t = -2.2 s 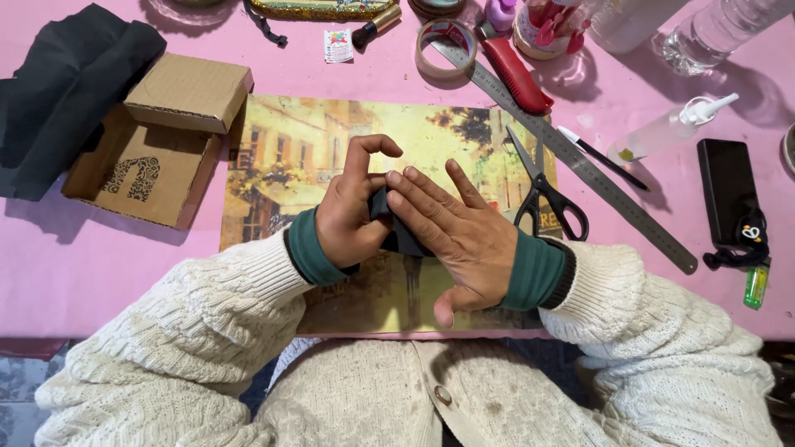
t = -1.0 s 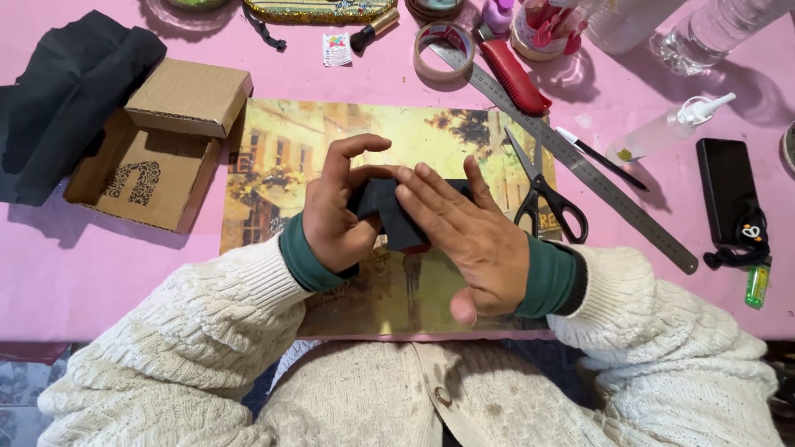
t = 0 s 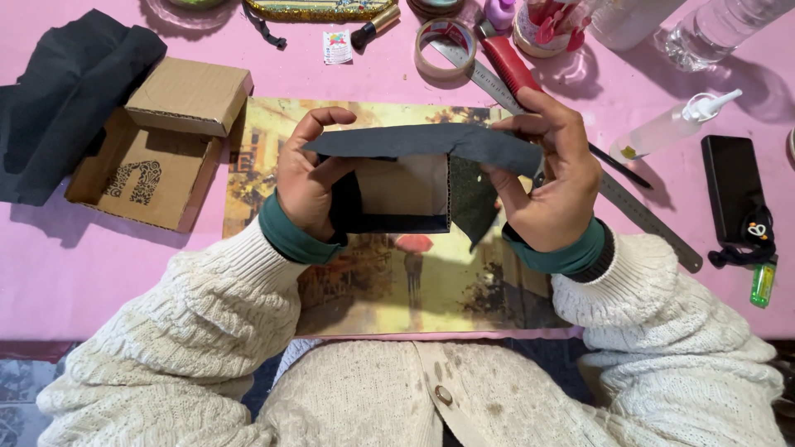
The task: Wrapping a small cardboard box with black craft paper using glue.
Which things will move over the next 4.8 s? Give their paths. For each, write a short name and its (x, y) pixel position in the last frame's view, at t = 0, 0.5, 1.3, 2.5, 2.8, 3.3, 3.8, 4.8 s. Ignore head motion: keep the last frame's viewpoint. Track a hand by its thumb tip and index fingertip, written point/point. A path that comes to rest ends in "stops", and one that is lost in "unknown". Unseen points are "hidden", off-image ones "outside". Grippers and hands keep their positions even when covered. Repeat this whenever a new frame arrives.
left hand: (359, 158)/(346, 117) (369, 167)/(358, 129) (366, 157)/(353, 124) (366, 157)/(352, 124) (368, 158)/(352, 123) (368, 159)/(352, 120) (383, 160)/(384, 122) (371, 162)/(369, 138)
right hand: (478, 161)/(526, 93) (494, 143)/(512, 138) (485, 156)/(487, 149) (471, 173)/(484, 179) (460, 184)/(474, 189) (450, 202)/(461, 200) (459, 244)/(462, 180) (446, 263)/(440, 215)

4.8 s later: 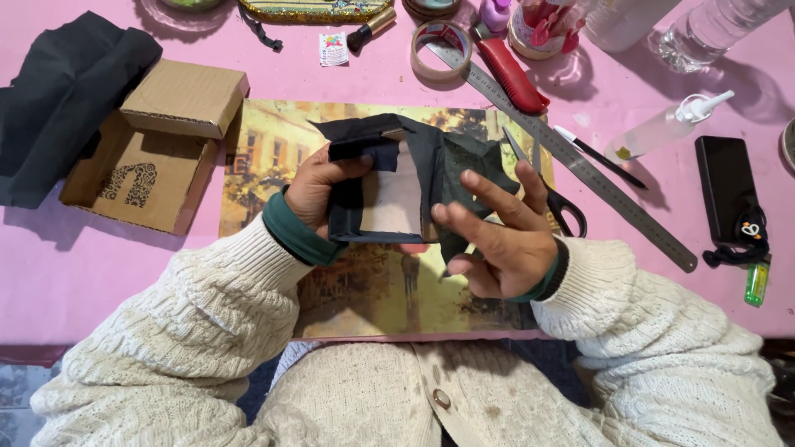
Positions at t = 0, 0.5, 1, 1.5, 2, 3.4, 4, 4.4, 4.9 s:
small cardboard box covered in black paper: (385, 189) (388, 191) (387, 198) (391, 204) (392, 207) (388, 210) (387, 198) (388, 198) (396, 207)
left hand: (371, 162)/(368, 138) (370, 167)/(368, 147) (366, 178)/(375, 149) (373, 179)/(379, 157) (375, 182)/(382, 158) (373, 185)/(390, 139) (367, 176)/(374, 154) (368, 174)/(371, 152) (375, 178)/(364, 120)
right hand: (446, 263)/(441, 215) (461, 281)/(427, 209) (507, 289)/(450, 219) (514, 313)/(438, 205) (500, 341)/(418, 226) (517, 346)/(416, 251) (502, 332)/(427, 240) (509, 335)/(430, 250) (460, 300)/(463, 156)

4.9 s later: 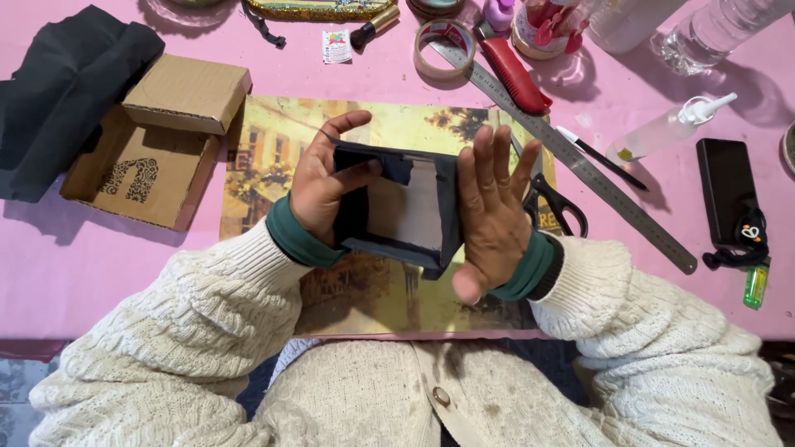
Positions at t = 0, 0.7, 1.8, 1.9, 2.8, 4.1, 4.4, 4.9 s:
small cardboard box covered in black paper: (397, 205) (387, 188) (401, 199) (401, 200) (403, 219) (389, 196) (385, 176) (411, 169)
left hand: (376, 176)/(366, 117) (362, 154)/(339, 96) (377, 170)/(355, 100) (378, 172)/(357, 100) (379, 181)/(375, 116) (369, 169)/(373, 117) (357, 156)/(340, 101) (382, 209)/(342, 90)
right hand: (461, 298)/(465, 154) (449, 316)/(452, 167) (487, 167)/(478, 131) (533, 255)/(475, 130) (461, 218)/(475, 164) (507, 322)/(423, 206) (497, 256)/(486, 178) (455, 177)/(456, 190)

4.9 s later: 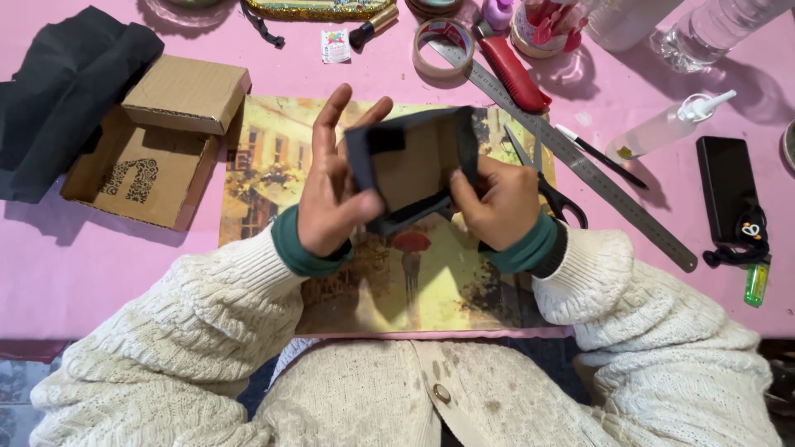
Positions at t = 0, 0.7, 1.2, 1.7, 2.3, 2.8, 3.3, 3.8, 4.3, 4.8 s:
small cardboard box covered in black paper: (412, 168) (391, 161) (406, 176) (414, 183) (417, 185) (421, 191) stops
clear glue bottle with white nozzle: (661, 127) (657, 129) (655, 130) (638, 134) (531, 142) (537, 132) (537, 148) (526, 163) (518, 171) (507, 179)
left hand: (384, 207)/(343, 89) (386, 229)/(391, 126) (386, 223)/(404, 155) (388, 201)/(410, 136) (401, 210)/(411, 132) (405, 221)/(411, 137) (412, 226)/(415, 135) (413, 225)/(416, 138) (411, 221)/(415, 138) (410, 218)/(413, 135)
right hand: (457, 176)/(458, 189) (658, 96)/(651, 58) (613, 150)/(627, 145) (629, 171)/(677, 86) (575, 155)/(558, 89) (515, 177)/(533, 102) (487, 180)/(541, 114) (472, 183)/(534, 131) (476, 183)/(524, 139) (462, 199)/(506, 146)

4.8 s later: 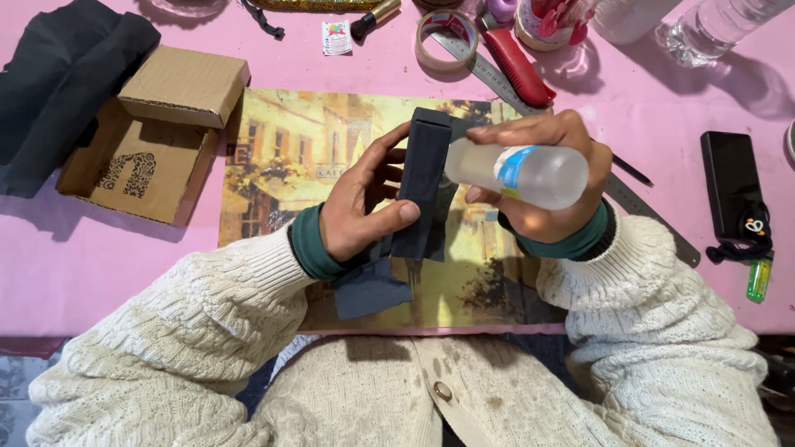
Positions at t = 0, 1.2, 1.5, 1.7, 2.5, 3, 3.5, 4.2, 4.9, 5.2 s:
small cardboard box covered in black paper: (425, 183) (417, 170) (415, 167) (417, 169) (413, 174) (408, 181) (406, 204) (407, 211) stops
clear glue bottle with white nozzle: (514, 170) (500, 180) (493, 193) (500, 186) (502, 151) (525, 158) (525, 181) (518, 199) stops
left hand: (411, 211)/(415, 126) (400, 200)/(400, 113) (403, 204)/(398, 107) (404, 206)/(400, 108) (399, 235)/(397, 105) (409, 258)/(391, 119) (418, 271)/(391, 122) (415, 269)/(389, 131) (401, 270)/(389, 139) (400, 271)/(389, 139)
right hand: (465, 191)/(511, 138) (460, 212)/(496, 148) (451, 222)/(491, 161) (449, 207)/(501, 155) (469, 182)/(502, 126) (482, 190)/(521, 134) (476, 215)/(528, 148) (470, 234)/(520, 163) stops

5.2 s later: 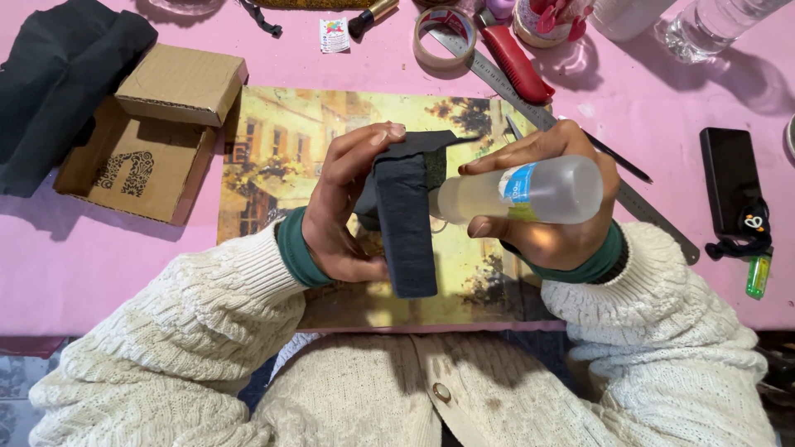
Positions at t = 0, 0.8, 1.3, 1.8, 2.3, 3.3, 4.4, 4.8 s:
small cardboard box covered in black paper: (406, 212) (407, 181) (406, 173) (396, 168) (388, 153) (398, 169) (411, 188) (416, 195)
clear glue bottle with white nozzle: (515, 194) (502, 200) (522, 202) (583, 107) (611, 84) (712, 73) (679, 103) (679, 103)
left hand: (397, 270)/(385, 137) (403, 260)/(396, 117) (397, 249)/(396, 105) (369, 201)/(392, 125) (343, 160)/(381, 147) (366, 180)/(401, 135) (372, 202)/(406, 139) (384, 221)/(404, 137)
right hand: (467, 229)/(514, 162) (455, 229)/(509, 166) (466, 230)/(528, 167) (586, 126)/(592, 84) (627, 76)/(584, 38) (644, 94)/(657, 93) (452, 163)/(451, 151) (459, 155)/(435, 141)

